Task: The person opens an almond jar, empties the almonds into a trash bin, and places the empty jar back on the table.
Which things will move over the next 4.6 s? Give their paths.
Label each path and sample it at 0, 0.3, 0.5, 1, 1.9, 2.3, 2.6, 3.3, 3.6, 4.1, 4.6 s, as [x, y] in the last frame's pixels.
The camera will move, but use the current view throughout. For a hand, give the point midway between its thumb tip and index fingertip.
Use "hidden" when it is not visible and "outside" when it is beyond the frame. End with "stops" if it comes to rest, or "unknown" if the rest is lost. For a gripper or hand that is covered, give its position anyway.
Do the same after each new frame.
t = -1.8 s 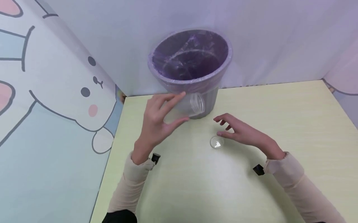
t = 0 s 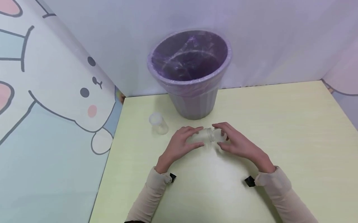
clear plastic jar: [200, 136] [201, 137] [202, 137] [204, 141] [206, 142] [206, 140] [206, 140] [201, 135] [202, 136] [203, 138] [204, 139]
clear round jar lid: [219, 135] [218, 135] [216, 135] [215, 140] [215, 139] [217, 138] [218, 138] [213, 132] [214, 133] stops
left hand: [204, 138] [204, 139] [205, 140] [206, 143] [208, 143] [212, 143] [211, 142] [204, 137] [205, 138] [208, 140] [208, 140]
right hand: [217, 135] [216, 135] [215, 136] [213, 142] [212, 139] [215, 133] [218, 130] [215, 133] stops

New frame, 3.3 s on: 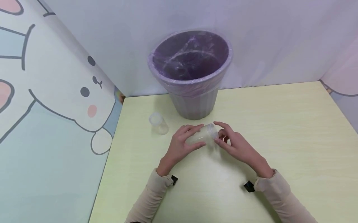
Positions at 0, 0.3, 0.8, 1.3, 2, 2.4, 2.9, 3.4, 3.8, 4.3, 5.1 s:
clear plastic jar: [202, 135] [203, 136] [204, 137] [205, 138] [205, 141] [206, 141] [208, 142] [208, 140] [212, 145] [218, 147] [211, 138]
clear round jar lid: [213, 131] [215, 133] [216, 134] [216, 135] [217, 137] [218, 137] [222, 140] [221, 137] [222, 141] [222, 145] [214, 136]
left hand: [205, 137] [206, 138] [208, 139] [208, 140] [211, 142] [211, 143] [213, 145] [213, 145] [214, 150] [215, 151] [212, 140]
right hand: [216, 133] [216, 132] [215, 134] [216, 135] [217, 135] [217, 136] [221, 140] [218, 137] [219, 143] [220, 146] [215, 138]

